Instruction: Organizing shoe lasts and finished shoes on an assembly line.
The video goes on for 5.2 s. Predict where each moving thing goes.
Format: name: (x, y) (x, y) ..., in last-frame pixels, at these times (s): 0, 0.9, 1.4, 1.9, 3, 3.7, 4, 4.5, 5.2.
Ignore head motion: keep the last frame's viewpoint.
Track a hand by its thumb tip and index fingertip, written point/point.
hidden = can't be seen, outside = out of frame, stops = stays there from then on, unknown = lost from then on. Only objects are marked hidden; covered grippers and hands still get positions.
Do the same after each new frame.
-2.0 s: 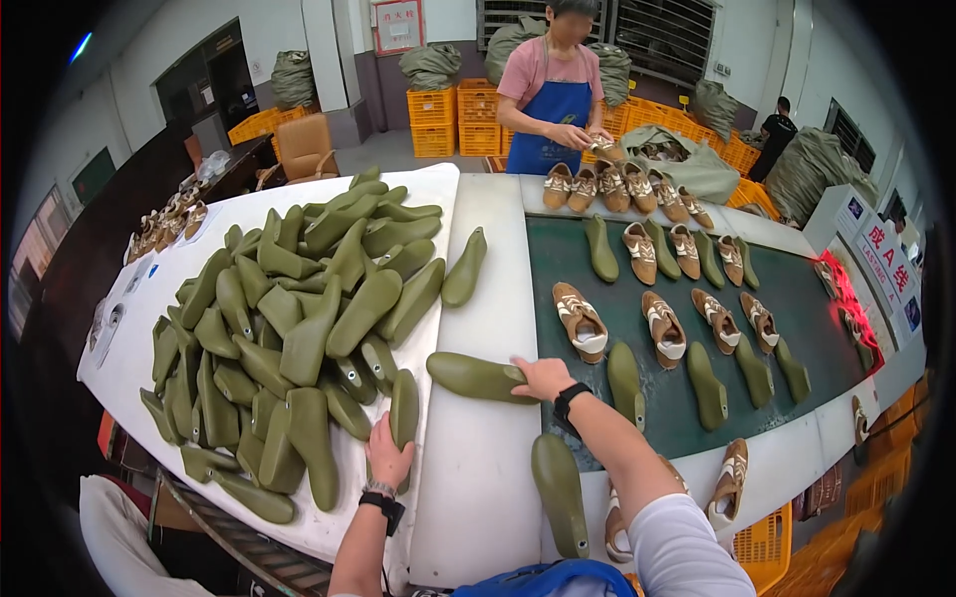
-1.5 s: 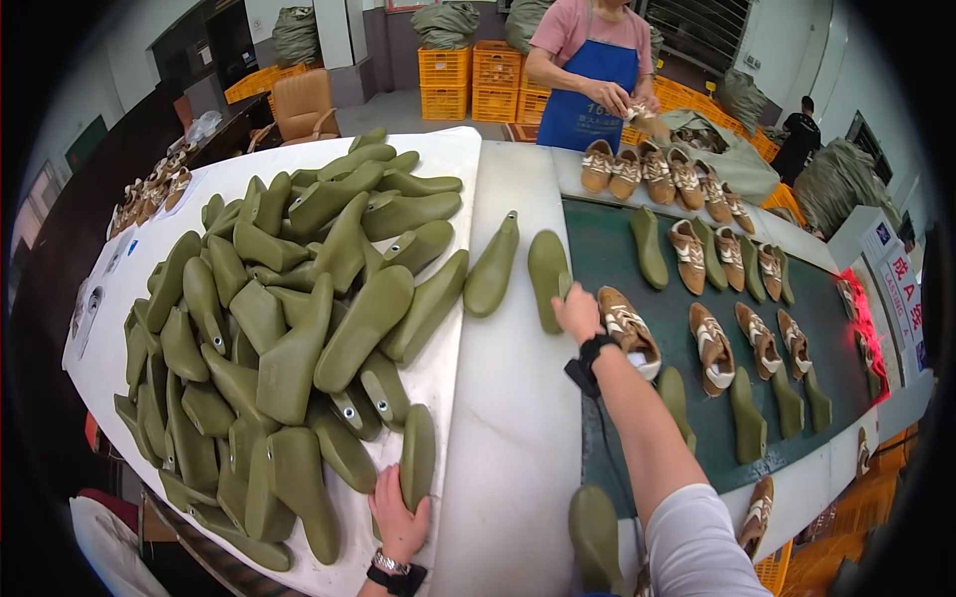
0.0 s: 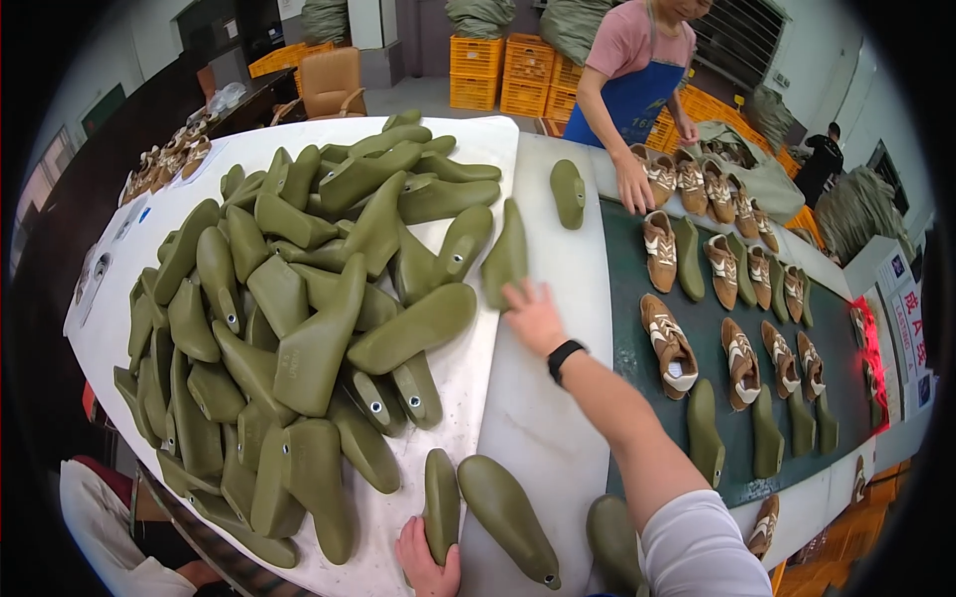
green shoe last: (441, 503) (436, 499) (432, 508) (445, 525) (444, 526) (444, 527) (447, 524) (440, 539) (440, 539)
green shoe last: (414, 328) (559, 403) (525, 445) (546, 513) (545, 557) stops
green shoe last: (505, 257) (543, 190) stops
green shoe last: (373, 400) (373, 400) (373, 400) (373, 400) (527, 443) (518, 241) stops
green shoe last: (415, 385) (415, 385) (415, 385) (415, 385) (415, 385) (400, 348) (471, 380) (625, 500) (641, 429)
left hand: (452, 548)/(420, 521) (447, 545)/(412, 518) (445, 537)/(405, 497) (469, 546)/(461, 526) (504, 572)/(478, 557) (507, 581)/(478, 562) (505, 577)/(478, 562) (528, 575)/(522, 550) (601, 588)/(597, 567)
right hand: (514, 322)/(510, 311) (558, 437)/(578, 388) (521, 484)/(521, 441) (517, 538)/(531, 517) (577, 425)/(568, 416) (405, 377)/(406, 341) (486, 395)/(482, 357) (644, 505)/(646, 476) (650, 448)/(664, 419)

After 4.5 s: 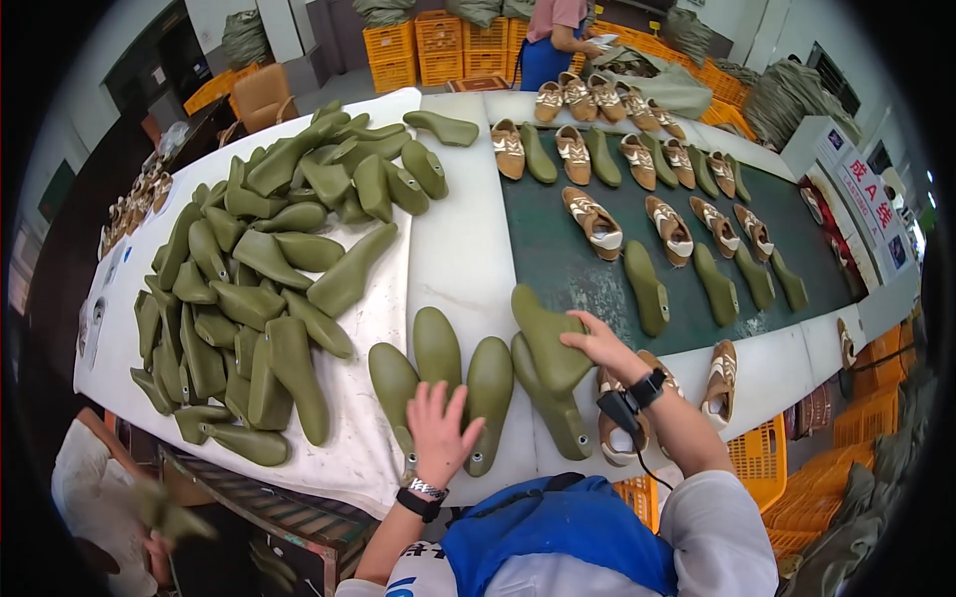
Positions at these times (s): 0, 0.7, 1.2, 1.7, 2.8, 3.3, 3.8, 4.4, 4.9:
green shoe last: (547, 339) (567, 293) (571, 292) (591, 291) stops
brown and white sneaker: (617, 418) (617, 418) (617, 418) (614, 404) (537, 237) (548, 239) stops
brown and white sneaker: (662, 381) (662, 381) (662, 381) (662, 381) hidden (639, 399) (635, 403) (563, 431) (635, 375)
left hand: (478, 424)/(460, 392) (566, 444)/(554, 420) (552, 441)/(546, 421) (536, 435)/(537, 423) (537, 440)/(537, 430) (531, 431)/(532, 422) (544, 419)/(543, 400) (487, 362)/(506, 371) (482, 387)/(477, 374)
right hand: (562, 335)/(563, 316) (569, 302)/(579, 278) (573, 326)/(574, 298) (594, 461)/(596, 441) (548, 290)/(539, 267) (646, 455)/(647, 445) (650, 429)/(646, 434) (626, 447)/(613, 449) (701, 404)/(684, 393)

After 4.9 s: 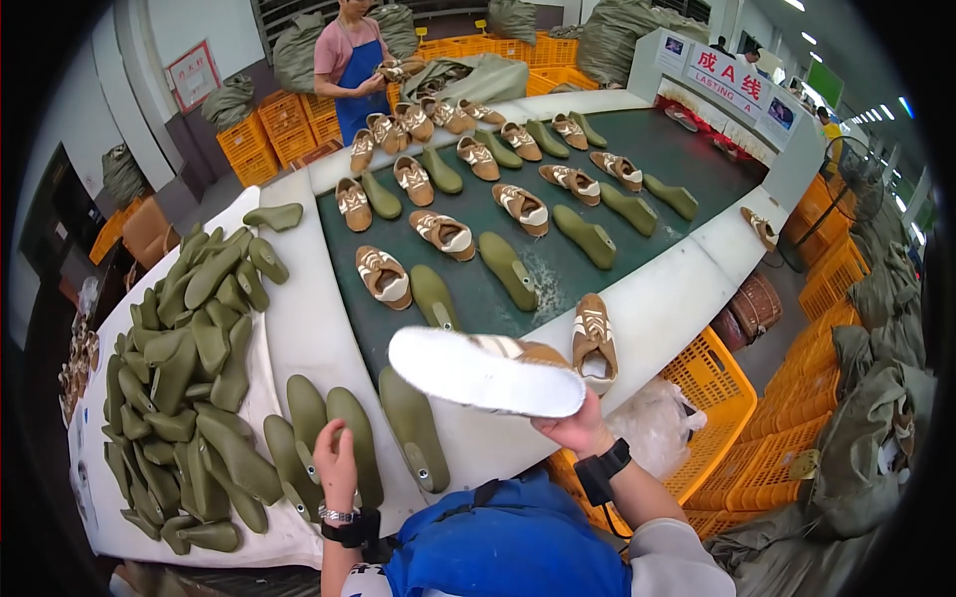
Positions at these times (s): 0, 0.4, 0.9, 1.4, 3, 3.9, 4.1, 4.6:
green shoe last: (309, 421) (309, 421) (310, 433) (315, 445) (325, 457) stops
brown and white sneaker: (487, 372) (503, 394) (512, 393) stops
brown and white sneaker: (595, 342) (595, 342) (595, 342) (595, 342) (595, 342) (607, 347) (614, 351) (614, 351)
brown and white sneaker: hidden hidden hidden (246, 336) (450, 389) (469, 411) stops
brown and white sneaker: hidden hidden hidden (275, 339) (544, 373) (568, 378) stops
left hand: (344, 434)/(338, 424) (335, 476)/(302, 455) (336, 462)/(317, 443) (375, 472)/(346, 461) (462, 448)/(454, 433) (484, 464)/(487, 437) (385, 460)/(377, 433) (343, 483)/(321, 464)
right hand: (570, 372)/(540, 369) (537, 410)/(536, 402) (430, 456)/(422, 425) (369, 419)/(359, 396) (549, 394)/(543, 380) (634, 381)/(626, 373) (520, 407)/(510, 395) (395, 480)/(392, 467)

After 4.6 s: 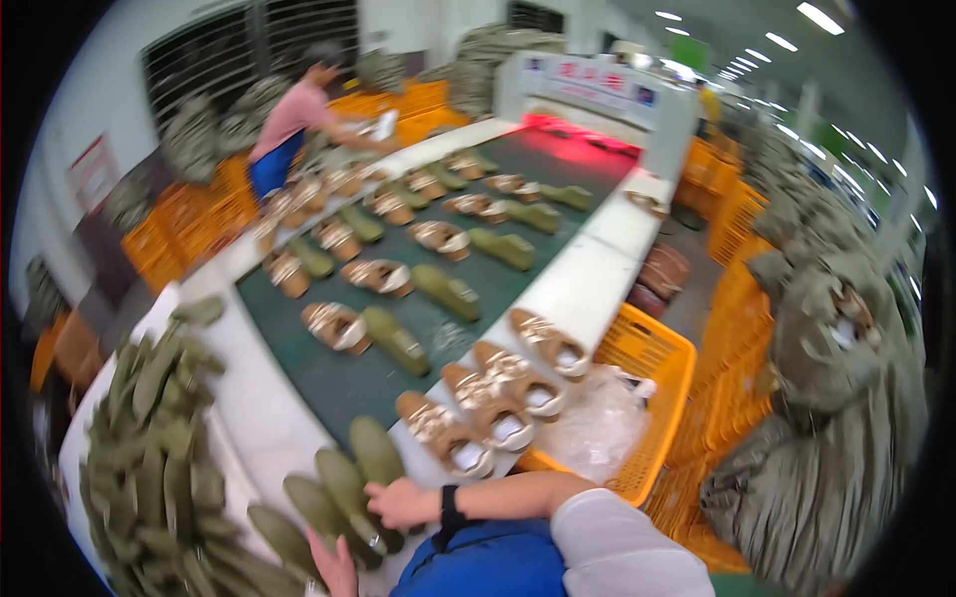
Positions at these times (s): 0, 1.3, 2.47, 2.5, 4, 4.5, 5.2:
green shoe last: (284, 537) (330, 517) stops
green shoe last: (347, 491) (347, 491) (373, 482) (377, 481) (377, 470) stops
green shoe last: (379, 458) (347, 391) (349, 392) (349, 392) (370, 375) (376, 362) (376, 362)
green shoe last: hidden (261, 561) (298, 546) (300, 545) (292, 539) (301, 538) (301, 538)
brown and white sneaker: (444, 433) (444, 433) (444, 433) (444, 433) (444, 433) (463, 426) (415, 382)
left hand: (349, 534)/(322, 522) (319, 548)/(292, 542) (337, 566)/(301, 549) (341, 568)/(305, 551) (348, 550)/(316, 540) (376, 531)/(351, 507) (420, 505)/(405, 486)
right hand: (397, 516)/(390, 506) (376, 413)/(359, 380) (392, 524)/(376, 487) (394, 523)/(377, 490) (407, 406)/(401, 384) (509, 464)/(502, 451) (486, 359)/(467, 373)

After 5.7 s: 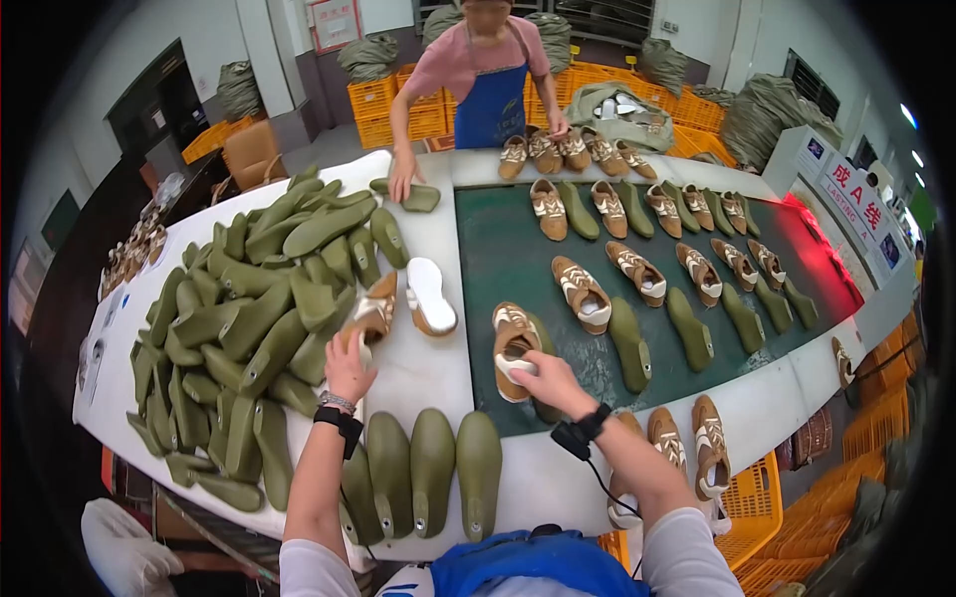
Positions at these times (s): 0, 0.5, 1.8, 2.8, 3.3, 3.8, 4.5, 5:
green shoe last: (478, 473) (478, 473) (478, 473) (478, 473) (489, 448) (477, 457) stops
green shoe last: hidden hidden hidden hidden (343, 368) (343, 368) (335, 354) (392, 355)
brown and white sneaker: (515, 349) (481, 282) (524, 298) stops
brown and white sneaker: (370, 313) (383, 307) (555, 485) (557, 475) stops
brown and white sneaker: (430, 296) (430, 296) (601, 473) (609, 469) stops
left hand: (375, 372)/(358, 331) (391, 351)/(364, 327) (532, 509)/(527, 476) (400, 482)/(385, 458) (419, 494)/(397, 466) (438, 492)/(420, 473) (373, 397)/(331, 364) (370, 365)/(393, 355)
right hand: (517, 371)/(524, 364) (469, 320)/(475, 293) (589, 524)/(574, 498) (440, 510)/(438, 489) (451, 509)/(460, 488) (462, 514)/(467, 495) stops

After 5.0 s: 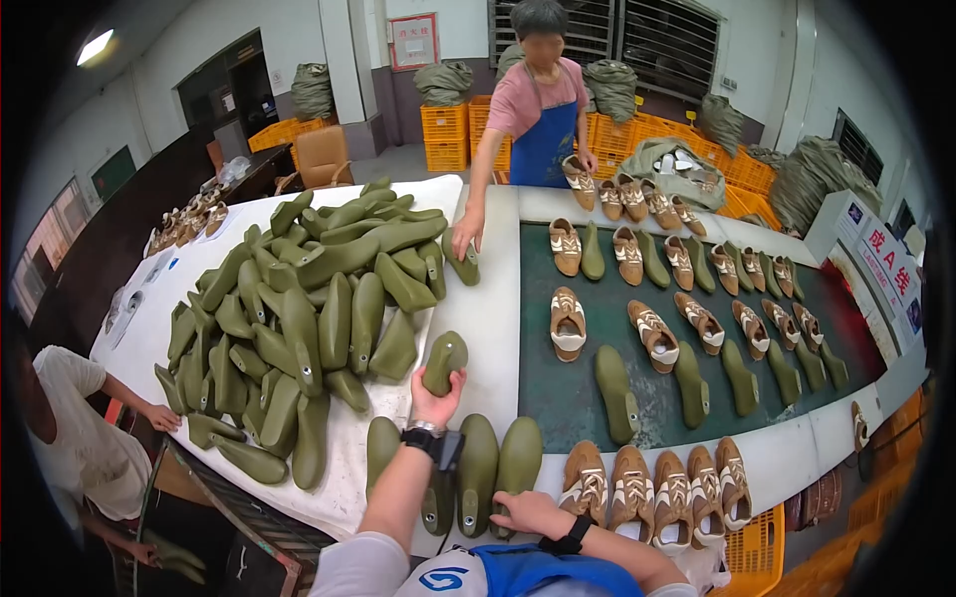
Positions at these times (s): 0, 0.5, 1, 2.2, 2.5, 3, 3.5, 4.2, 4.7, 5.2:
green shoe last: (517, 467) (518, 468) (519, 467) (526, 464) (531, 462) (558, 386) (558, 394) (585, 415) stops
green shoe last: (444, 363) (475, 348) stops
green shoe last: hidden (320, 401) (327, 416) (450, 352) stops
brown and white sneaker: (583, 484) (583, 484) (583, 484) (583, 484) (583, 484) (583, 484) (583, 484) (581, 492) (584, 504) (582, 513)
left hand: (423, 367)/(445, 363) (374, 379)/(348, 354) (353, 436)/(309, 399) (463, 481)/(466, 452) (475, 520)/(467, 485) (470, 517)/(463, 485) (468, 514)/(460, 483) (465, 500)/(455, 471) (460, 501)/(448, 467) (458, 498)/(447, 468)
right hand: (492, 518)/(499, 503) (492, 518)/(500, 503) (488, 518)/(496, 501) (490, 517)/(495, 504) (527, 474)/(524, 466) (544, 424)/(539, 418) (539, 440)/(529, 426) (558, 546)/(551, 530) (577, 527)/(574, 521) (574, 527)/(571, 520)

